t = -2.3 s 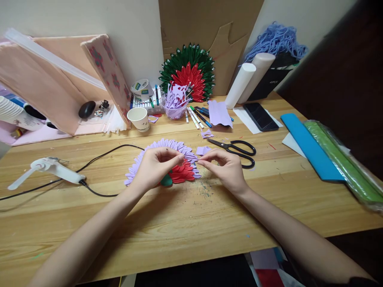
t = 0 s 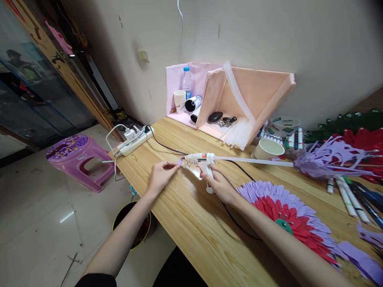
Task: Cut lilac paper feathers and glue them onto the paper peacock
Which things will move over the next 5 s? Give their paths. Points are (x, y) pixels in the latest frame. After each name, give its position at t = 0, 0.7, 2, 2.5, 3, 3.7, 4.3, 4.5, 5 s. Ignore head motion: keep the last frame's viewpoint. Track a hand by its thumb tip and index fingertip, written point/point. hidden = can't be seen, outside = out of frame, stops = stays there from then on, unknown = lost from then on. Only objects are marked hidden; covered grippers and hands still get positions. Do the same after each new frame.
white hot glue gun: (202, 163) (199, 163) (198, 143) stops
narrow lilac paper feather: (180, 163) (179, 163) (260, 195) outside outside outside (360, 260) (367, 263) (365, 261)
left hand: (180, 166)/(178, 166) (179, 166)/(178, 166) (256, 194)/(252, 194) (366, 236)/(353, 230) (344, 249)/(335, 246) (346, 247)/(339, 247) (340, 244)/(334, 243) (338, 245)/(333, 244) (335, 242)/(331, 243)
right hand: (202, 172)/(202, 178) (201, 172)/(205, 180) (264, 197)/(260, 191) outside outside outside (379, 272)/(376, 264) outside outside/(382, 265)

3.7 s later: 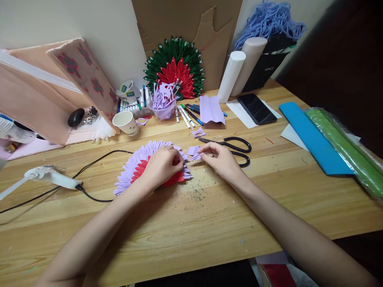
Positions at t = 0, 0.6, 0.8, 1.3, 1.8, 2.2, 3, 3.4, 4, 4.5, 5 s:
narrow lilac paper feather: (195, 158) (189, 162) (191, 161) (190, 161) (186, 160) (186, 160) (185, 162) (185, 164) (190, 164) (188, 168) (186, 169)
left hand: (181, 161)/(181, 164) (178, 163)/(177, 165) (179, 164)/(178, 165) (178, 163)/(178, 165) (178, 163)/(178, 165) (178, 163)/(177, 164) (178, 164)/(178, 166) (178, 164)/(178, 166) (183, 169)/(180, 169) (178, 167)/(177, 170) (177, 167)/(177, 169)
right hand: (200, 156)/(199, 153) (195, 160)/(193, 157) (197, 160)/(195, 156) (196, 160)/(194, 156) (193, 160)/(191, 158) (195, 160)/(192, 158) (190, 163)/(187, 162) (192, 165)/(189, 166) (198, 164)/(194, 165) (194, 169)/(190, 170) (190, 169)/(186, 170)

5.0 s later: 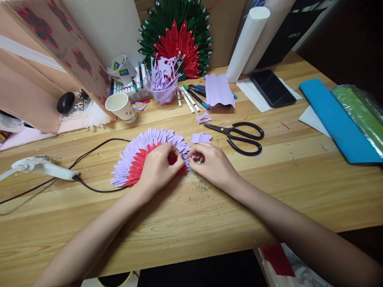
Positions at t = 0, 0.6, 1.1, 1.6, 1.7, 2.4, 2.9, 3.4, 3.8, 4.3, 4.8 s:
small lilac paper piece: (201, 138) (201, 138) (201, 138) (201, 138) (201, 138) (201, 138) (201, 138) (201, 138) (197, 138) (198, 137) (200, 126)
left hand: (179, 157)/(179, 158) (179, 157)/(179, 158) (180, 156)/(179, 158) (179, 157)/(179, 158) (179, 157)/(179, 158) (184, 160)/(184, 160) (184, 165)/(184, 162) (182, 163)/(183, 160) (185, 167)/(185, 159) (189, 143)/(188, 137) (198, 133)/(197, 134)
right hand: (194, 159)/(189, 160) (190, 157)/(188, 157) (189, 156)/(188, 157) (189, 158)/(190, 159) (189, 158)/(190, 159) (195, 157)/(193, 157) (194, 158)/(191, 158) (191, 159)/(187, 159) (204, 140)/(199, 139) (206, 139)/(205, 137) (215, 133)/(214, 131)

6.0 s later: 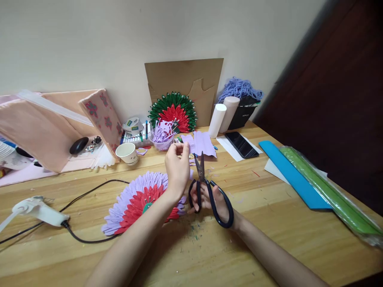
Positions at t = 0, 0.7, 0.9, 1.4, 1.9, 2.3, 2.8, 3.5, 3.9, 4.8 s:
small lilac paper piece: (191, 146) (201, 150) (202, 151) (200, 151) (199, 150) (201, 151) (195, 153) (191, 151) (197, 155) (193, 153)
left hand: (188, 143)/(188, 149) (201, 153)/(199, 158) (202, 154)/(200, 158) (199, 152)/(198, 156) (195, 150)/(195, 153) (199, 152)/(198, 155) (194, 150)/(194, 152) (194, 149)/(193, 153) (199, 152)/(196, 153) (195, 149)/(189, 148)
right hand: (215, 183)/(194, 193) (221, 181)/(193, 188) (221, 181)/(195, 187) (209, 184)/(200, 190) (211, 184)/(198, 190) (213, 181)/(200, 188) (202, 181)/(200, 189) (202, 184)/(200, 191) (214, 187)/(199, 192) (203, 186)/(202, 191)

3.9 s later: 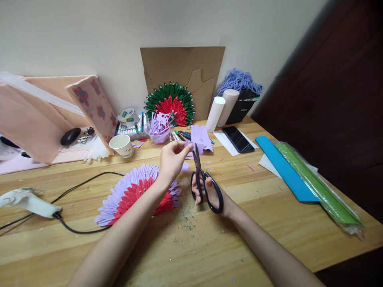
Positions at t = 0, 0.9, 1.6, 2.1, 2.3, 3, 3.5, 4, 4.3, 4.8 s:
small lilac paper piece: (193, 147) (189, 146) (192, 149) (190, 148) (192, 150) (189, 151) (201, 168) stops
left hand: (195, 145)/(192, 146) (191, 141)/(186, 141) (196, 149)/(189, 145) (190, 147)/(187, 143) (192, 150)/(189, 145) (187, 149)/(189, 148) (202, 171)/(201, 171) (205, 174)/(201, 170) (204, 172)/(202, 169) (204, 170)/(201, 169)
right hand: (209, 179)/(193, 185) (198, 179)/(197, 183) (204, 177)/(196, 182) (197, 177)/(197, 183) (203, 176)/(196, 182) (198, 178)/(204, 181) (206, 168)/(202, 165) stops

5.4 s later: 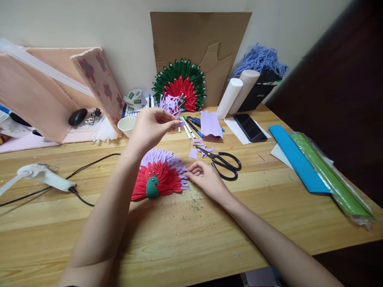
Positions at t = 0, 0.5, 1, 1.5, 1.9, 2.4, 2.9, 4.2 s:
small lilac paper piece: (181, 123) (175, 120) (170, 118) (169, 119) (169, 118) (169, 119) (197, 146) (208, 153)
left hand: (183, 123)/(179, 123) (173, 120)/(173, 119) (169, 119)/(168, 118) (170, 119)/(167, 118) (169, 119)/(166, 119) (169, 119)/(167, 119) (194, 145)/(192, 146) (212, 157)/(207, 160)
right hand: (185, 174)/(189, 172) (185, 173)/(187, 173) (186, 175)/(185, 175) (185, 176)/(186, 174) (187, 180)/(184, 177) (186, 179)/(185, 177) (206, 153)/(205, 150) (211, 155)/(210, 155)

